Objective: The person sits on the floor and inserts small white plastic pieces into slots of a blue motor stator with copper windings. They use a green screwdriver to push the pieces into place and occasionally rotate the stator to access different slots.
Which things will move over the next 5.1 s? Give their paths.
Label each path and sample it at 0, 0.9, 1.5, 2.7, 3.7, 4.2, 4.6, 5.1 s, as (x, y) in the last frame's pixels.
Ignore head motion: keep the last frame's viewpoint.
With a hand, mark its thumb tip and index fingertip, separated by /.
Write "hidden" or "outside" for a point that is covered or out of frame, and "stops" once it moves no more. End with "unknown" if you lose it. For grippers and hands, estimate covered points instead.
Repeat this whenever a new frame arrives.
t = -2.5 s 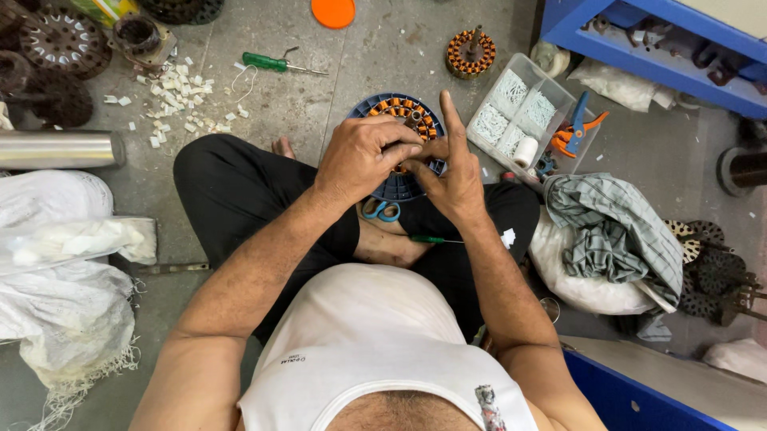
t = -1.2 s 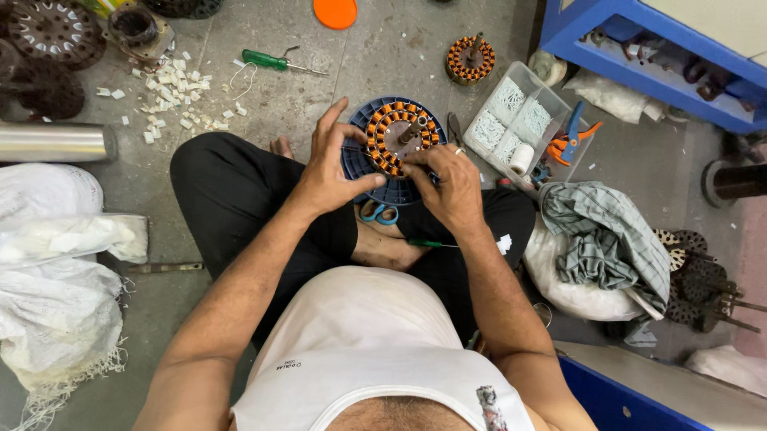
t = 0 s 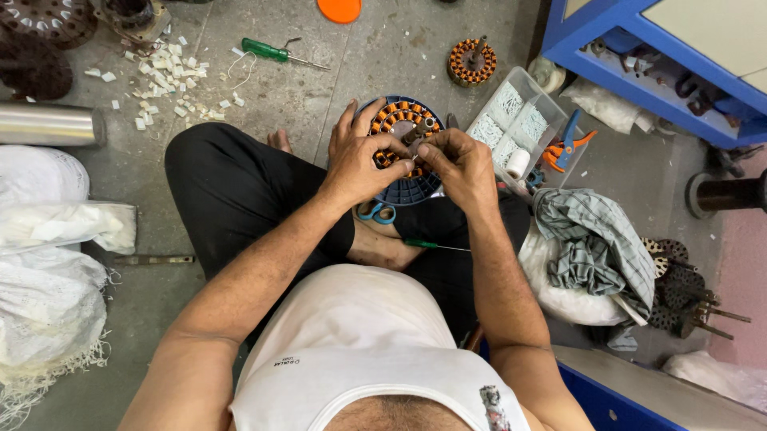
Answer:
right hand: (422, 148)/(425, 147) (421, 148)/(425, 152) (424, 148)/(426, 151) (432, 148)/(432, 145) (437, 175)/(437, 171) (425, 168)/(432, 147) (419, 165)/(428, 169) (439, 170)/(426, 153)

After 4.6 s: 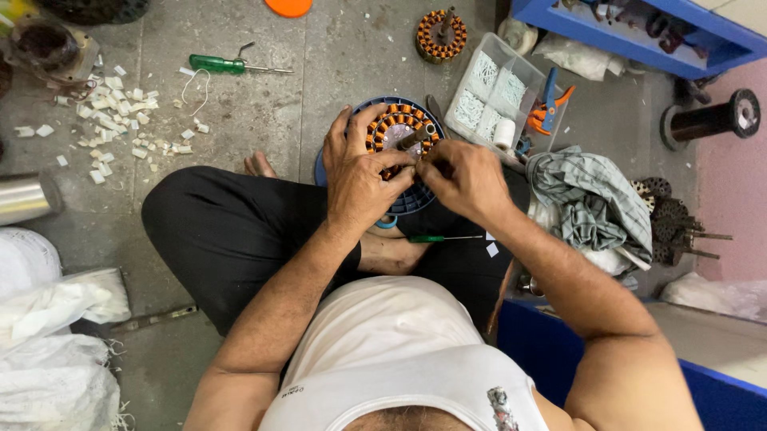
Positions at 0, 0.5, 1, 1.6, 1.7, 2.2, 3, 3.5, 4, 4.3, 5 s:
motor stator with copper windings: (400, 140) (400, 139) (397, 139) (399, 139) (399, 140) (400, 141) (400, 142) (399, 141) (398, 140) (399, 139) (418, 145)
right hand: (421, 168)/(430, 170) (445, 173)/(430, 159) (426, 175)/(432, 163) (440, 177)/(432, 162) (440, 181)/(428, 165) (428, 171)/(434, 172) (430, 163)/(436, 179) (427, 171)/(435, 162) (423, 183)/(425, 156) (428, 169)/(430, 155) (522, 236)/(529, 231)

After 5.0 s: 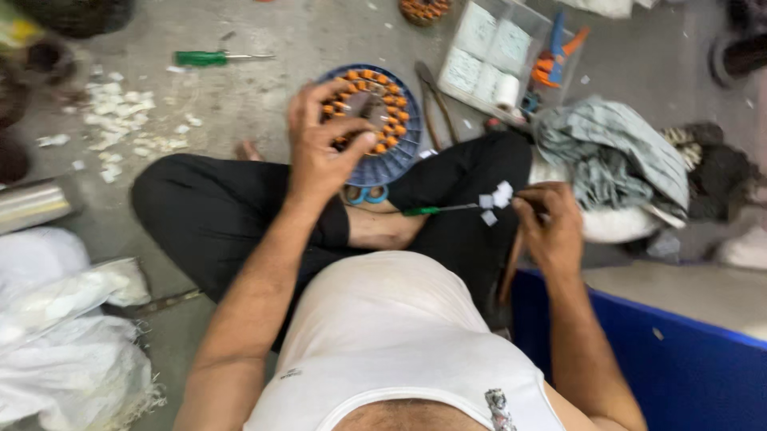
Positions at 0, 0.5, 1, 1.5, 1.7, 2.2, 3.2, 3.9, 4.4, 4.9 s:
cigarette: (499, 409) (499, 409) (499, 409) (499, 409) (499, 409) (499, 409) (504, 369) (480, 348) (352, 196) (250, 74)
small white plastic piece: (489, 218) (489, 218) (502, 219) (443, 199) (422, 200) (426, 193) hidden (496, 256) (461, 218) (462, 191)
left hand: (370, 141)/(369, 128) (379, 155)/(357, 117) (388, 165)/(350, 77) (416, 206)/(398, 175) (419, 207)/(414, 184) (419, 207)/(419, 180) outside/(515, 421) (427, 402)/(454, 384) (356, 333)/(387, 308) (248, 74)/(251, 61)
right hand: (512, 200)/(520, 195) (490, 224)/(504, 218) (501, 225)/(509, 215) (451, 203)/(454, 189) (429, 202)/(433, 174) (432, 202)/(436, 181) (530, 375)/(538, 364) (494, 255)/(514, 250) (464, 221)/(476, 217) (467, 188)/(472, 188)

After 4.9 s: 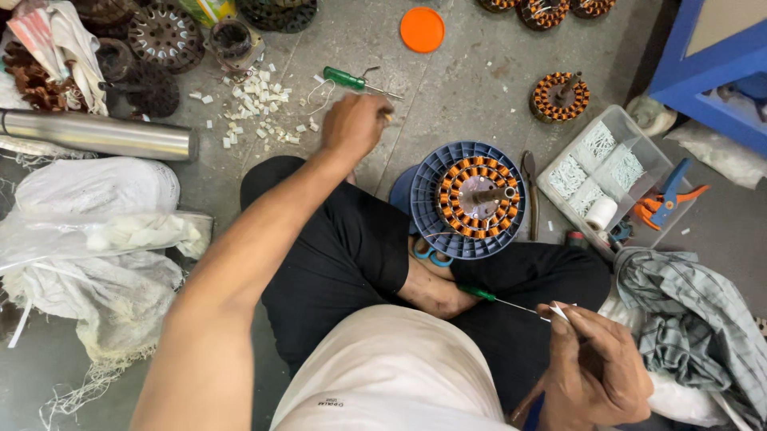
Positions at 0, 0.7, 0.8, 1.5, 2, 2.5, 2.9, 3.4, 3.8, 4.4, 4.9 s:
cigarette: (387, 117) (372, 148) stops
small white plastic piece: (558, 312) (520, 264) (513, 259) hidden hidden hidden (530, 246) (495, 217) (494, 217) hidden hidden
left hand: (386, 117)/(393, 108) (403, 101)/(398, 99) (428, 167)/(422, 161) outside outside (513, 363)/(517, 341) (487, 220)/(490, 206) (485, 216)/(485, 209) (487, 217)/(489, 209) (482, 217)/(487, 208) (479, 218)/(485, 207)
right hand: (562, 310)/(568, 312) (526, 270)/(528, 267) (518, 266)/(520, 262) outside outside outside (538, 252)/(545, 251) (503, 222)/(511, 224) (499, 219)/(511, 223) (487, 220)/(503, 220) (484, 221)/(496, 219)

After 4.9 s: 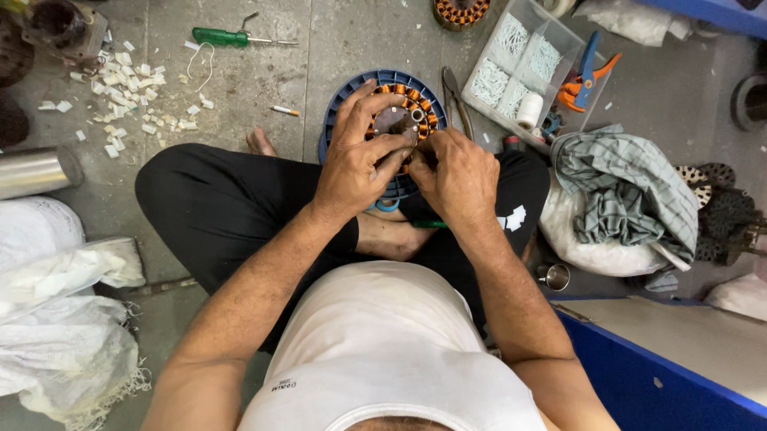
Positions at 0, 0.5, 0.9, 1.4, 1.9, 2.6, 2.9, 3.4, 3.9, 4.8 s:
small white plastic piece: (502, 223) hidden hidden hidden hidden (502, 215) (492, 230) (438, 258) (439, 248) hidden
left hand: (408, 155)/(411, 142) (406, 154)/(409, 142) (406, 155)/(408, 144) (408, 155)/(411, 144) (399, 155)/(402, 143) (424, 248)/(425, 237) (448, 263)/(449, 248) (426, 256)/(429, 244) (426, 261)/(430, 238) outside/(507, 429)
right hand: (415, 158)/(426, 152) (414, 164)/(415, 152) (416, 170)/(412, 155) (418, 174)/(414, 160) (490, 201)/(494, 189) (494, 225)/(506, 215) (495, 232)/(498, 229) (441, 268)/(447, 241) (440, 254)/(444, 232) (518, 349)/(541, 344)

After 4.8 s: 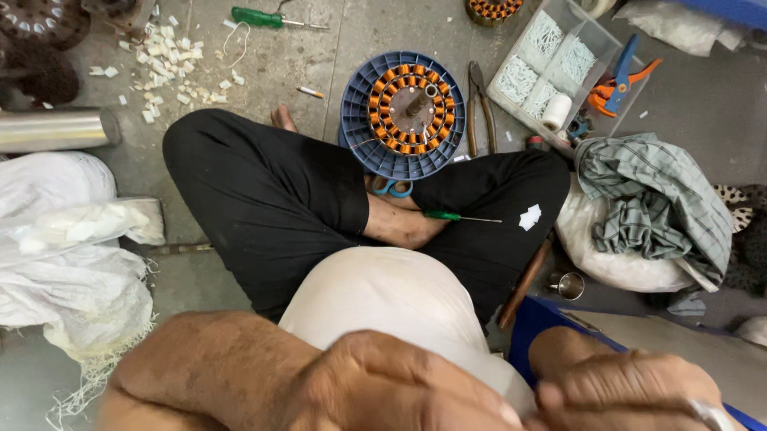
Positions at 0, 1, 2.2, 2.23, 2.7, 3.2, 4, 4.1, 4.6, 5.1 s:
motor stator with copper windings: (411, 109) (411, 109) (412, 108) (411, 108) (406, 108) (407, 108) (404, 116) (406, 115) (414, 114) (425, 101)
left hand: (468, 418)/(485, 402) (444, 239)/(460, 207) (411, 133)/(410, 135) (411, 132)/(410, 135) (413, 131)/(407, 131) (414, 130)/(410, 128) (356, 156)/(351, 143) (358, 160)/(354, 147) (408, 138)/(395, 126) (432, 116)/(426, 113)
right hand: (501, 319)/(522, 311) (536, 243)/(545, 233) (434, 154)/(444, 159) (434, 154)/(443, 158) (426, 154)/(432, 145) (424, 162)/(423, 147) (420, 144)/(425, 126) (423, 143)/(426, 128) (460, 142)/(464, 127) (590, 133)/(599, 124)

